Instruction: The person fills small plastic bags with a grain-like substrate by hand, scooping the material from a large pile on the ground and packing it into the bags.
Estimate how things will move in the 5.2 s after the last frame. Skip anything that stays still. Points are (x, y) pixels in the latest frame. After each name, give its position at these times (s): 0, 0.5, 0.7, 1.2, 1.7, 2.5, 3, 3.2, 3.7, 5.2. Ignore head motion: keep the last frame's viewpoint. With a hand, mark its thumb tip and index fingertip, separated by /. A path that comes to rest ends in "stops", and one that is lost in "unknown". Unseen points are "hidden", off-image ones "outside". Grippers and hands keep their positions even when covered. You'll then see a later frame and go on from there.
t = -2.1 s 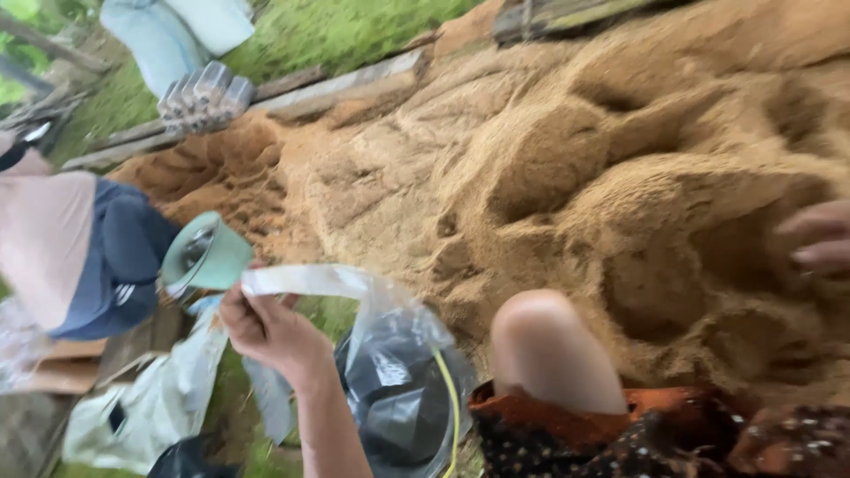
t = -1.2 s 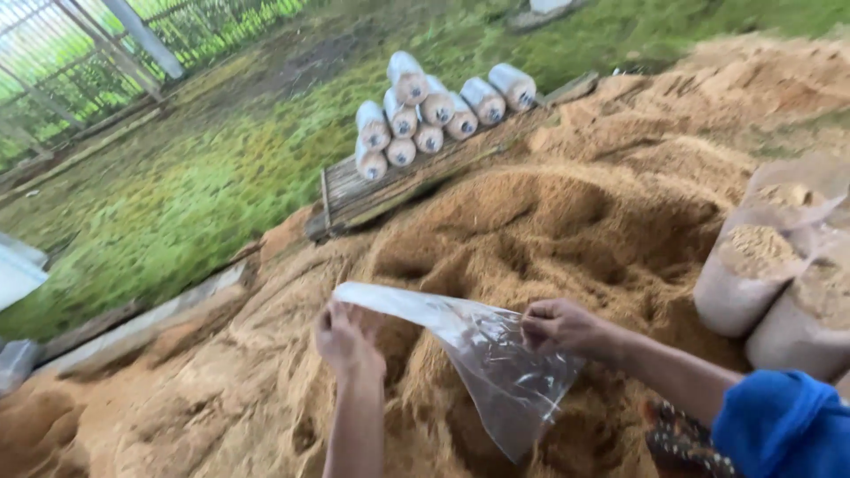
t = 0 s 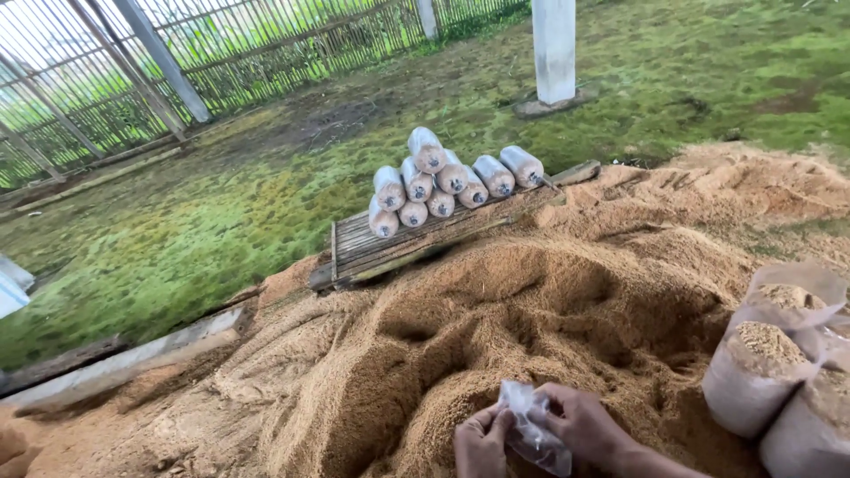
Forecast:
small clear plastic bag: (531, 425) (511, 415) (500, 426) (486, 423) (526, 417) (534, 428) (496, 419) (484, 429) (503, 426) (424, 457)
left hand: (513, 413)/(515, 401) (486, 403)/(495, 405) (468, 401)/(475, 398) (459, 394)/(466, 398) (498, 400)/(502, 413) (494, 422)/(494, 440) (470, 413)/(470, 426) (451, 410)/(458, 426) (491, 453)/(490, 433) (389, 434)/(399, 424)
right hand: (533, 415)/(530, 415) (526, 416)/(517, 420) (523, 451)/(513, 447) (521, 428)/(516, 431) (560, 369)/(540, 362) (538, 377)/(532, 404) (511, 457)/(505, 448) (511, 469)/(524, 474) (536, 442)/(534, 428) outside

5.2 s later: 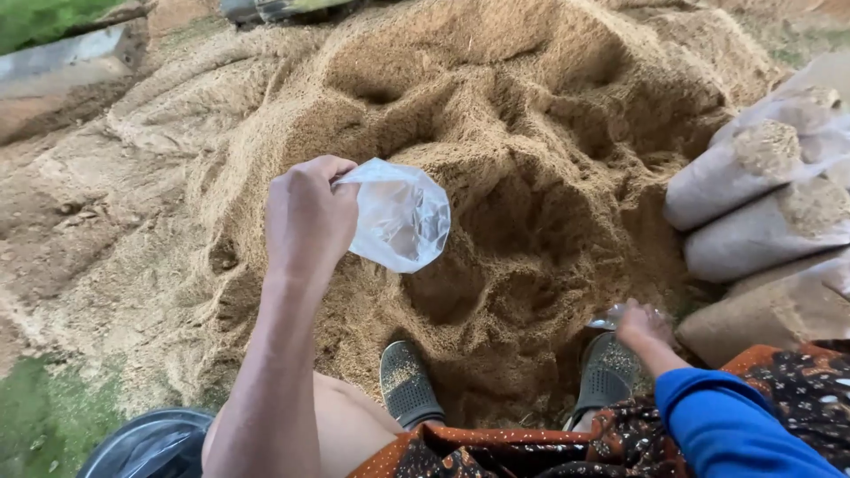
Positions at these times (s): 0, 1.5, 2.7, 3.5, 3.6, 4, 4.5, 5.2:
small clear plastic bag: (396, 216) (384, 203) (388, 217) (428, 257) (436, 258) (440, 258) (430, 250) (416, 241)
clear plastic scoop: (616, 319) (588, 337) hidden (525, 209) (518, 211) (450, 220) (485, 202) (553, 342)
left hand: (353, 187)/(365, 178) (341, 183)/(349, 174) (358, 194)/(360, 180) (398, 205)/(404, 233) (409, 199)/(403, 221) (424, 207)/(415, 220) (409, 206)/(405, 223) (386, 197)/(388, 227)
right hand: (630, 321)/(633, 311) (577, 365)/(593, 334) (536, 286)/(535, 257) (538, 253)/(549, 200) (541, 253)/(537, 208) (481, 222)/(481, 210) (481, 232)/(501, 215) (557, 364)/(565, 339)

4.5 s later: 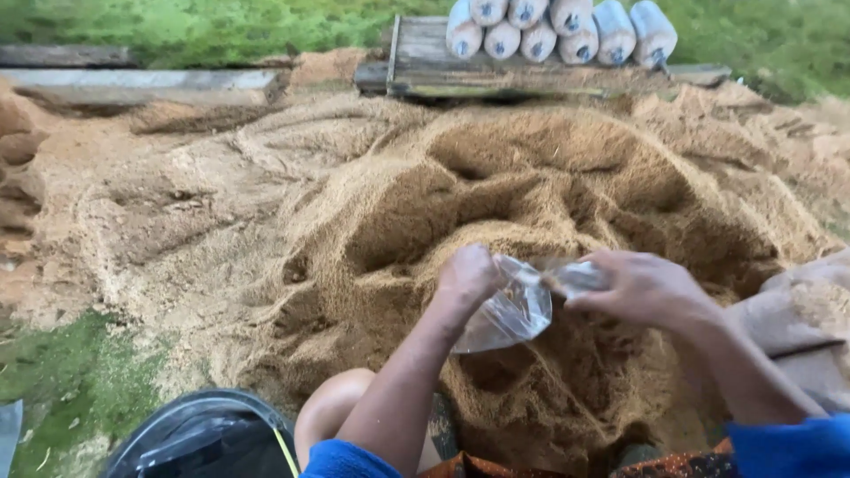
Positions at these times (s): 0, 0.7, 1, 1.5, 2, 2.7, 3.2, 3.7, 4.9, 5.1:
small clear plastic bag: (507, 308) (507, 296) (502, 289) (494, 274) (502, 289) (501, 305) (490, 301) (495, 296) (506, 292) (506, 297)
clear plastic scoop: (576, 278) (590, 436) (573, 412) (544, 357) (559, 324) (542, 294) (502, 280) (590, 335) (552, 334) (554, 324)
left hand: (500, 266)/(489, 280) (492, 253)/(485, 277) (486, 247)/(473, 272) (477, 250)/(468, 263) (486, 264)/(474, 274) (488, 280)/(482, 278) (474, 268)/(470, 271) (473, 274)/(468, 279) (485, 274)/(472, 281) (489, 266)/(479, 283)
right hand: (569, 301)/(585, 292) (591, 459)/(601, 436) (570, 433)/(582, 419) (531, 377)/(548, 363) (542, 350)/(562, 331) (583, 322)/(577, 298) (533, 278)/(530, 271) (587, 377)/(603, 351) (546, 351)/(552, 329) (556, 353)/(567, 323)

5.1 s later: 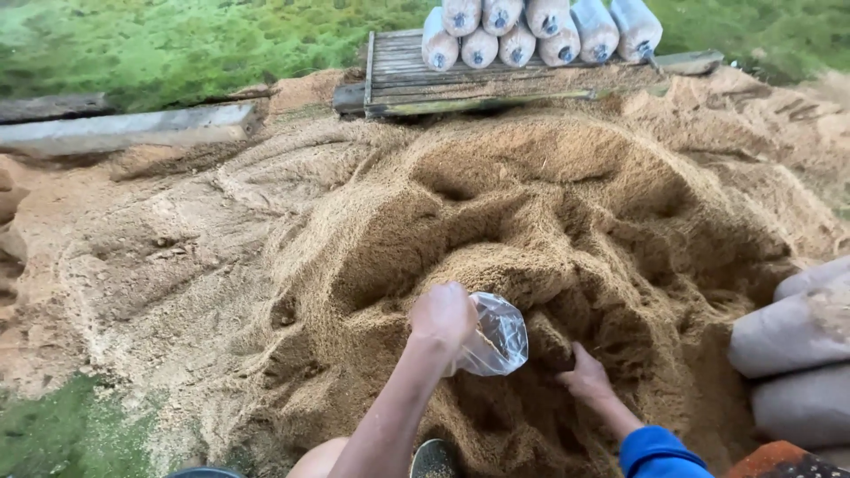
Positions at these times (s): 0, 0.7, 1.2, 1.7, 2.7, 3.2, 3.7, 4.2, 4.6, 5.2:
small clear plastic bag: (491, 337) (496, 341) (486, 345) (482, 338) (479, 331) (479, 331) (485, 337) (476, 345) (466, 345) (472, 340)
clear plastic scoop: (554, 345) (554, 327) (498, 315) (593, 347) (538, 375) (545, 362) (579, 325) (509, 329) (475, 323) (581, 339)
left hand: (470, 305)/(462, 323) (478, 313)/(473, 317) (466, 313)/(461, 314) (452, 309)/(450, 313) (449, 310)/(446, 315) (453, 305)/(450, 311) (464, 310)/(462, 313) (456, 310)/(459, 318) (446, 304)/(450, 311) (448, 302)/(447, 311)
right hand: (558, 377)/(568, 342) (591, 364)/(572, 325) (530, 318)/(524, 309) (595, 382)/(595, 358) (543, 400)/(547, 365) (536, 389)/(560, 351) (591, 383)/(593, 341) (529, 362)/(520, 316) (506, 321)/(498, 314) (597, 382)/(599, 338)

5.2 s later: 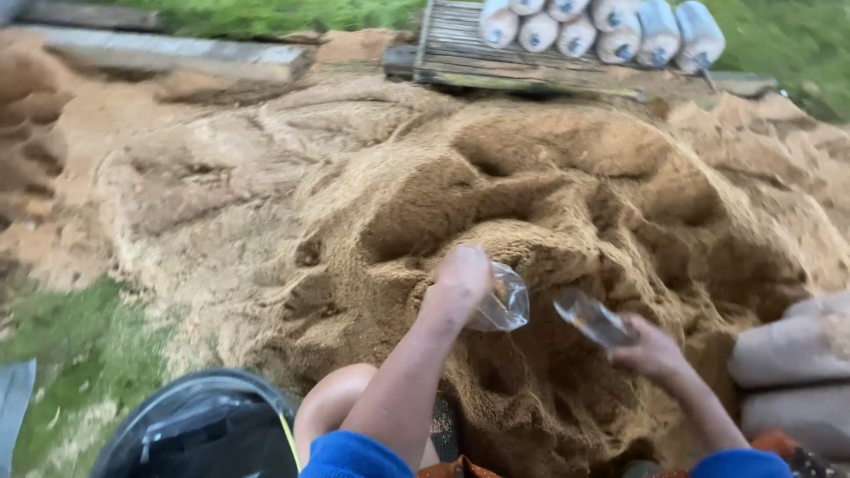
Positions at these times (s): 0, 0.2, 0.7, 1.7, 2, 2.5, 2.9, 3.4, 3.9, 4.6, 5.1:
small clear plastic bag: (497, 299) (502, 302) (505, 304) (477, 327) (468, 329) (485, 310) (480, 319) (480, 322) (480, 337) (522, 348) (519, 338)
clear plastic scoop: (594, 321) (614, 375) (577, 344) (546, 310) (537, 298) (544, 315) (527, 311) (508, 317) (498, 321) (530, 322) (524, 310)
left hand: (481, 259)/(476, 269) (489, 286)/(480, 282) (492, 287)/(477, 290) (465, 299)/(451, 305) (457, 288)/(440, 294) (483, 285)/(473, 292) (481, 294)/(463, 294) (474, 304)/(466, 308) (460, 328)/(455, 328) (397, 433)/(400, 398) unknown
right hand: (603, 362)/(611, 323) (634, 407)/(635, 382) (579, 361)/(585, 351) (545, 346)/(553, 317) (542, 336)/(543, 306) (564, 355)/(563, 317) (548, 348)/(547, 311) (512, 350)/(507, 312) (500, 360)/(489, 329) (524, 341)/(524, 319) (514, 336)/(514, 320)

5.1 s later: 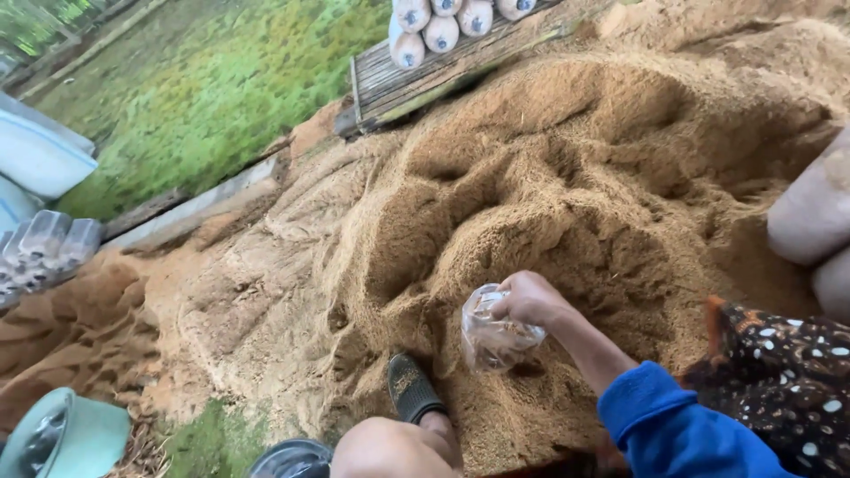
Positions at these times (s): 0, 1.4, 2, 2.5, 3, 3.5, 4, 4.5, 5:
small clear plastic bag: (497, 329) (485, 346) (471, 347) (470, 342) (480, 344) (473, 343) (472, 341) (459, 342) (469, 338)
clear plastic scoop: (491, 303) (499, 323) (589, 319) (564, 307) (557, 291) (529, 290) (473, 321) (533, 270) (636, 283)
right hand: (488, 331)/(489, 315) (502, 340)/(502, 316) (587, 346)/(595, 310) (570, 327)/(575, 306) (577, 333)/(571, 296) (571, 312)/(544, 294) (498, 317)/(479, 311) (566, 288)/(561, 267) (657, 304)/(667, 291)

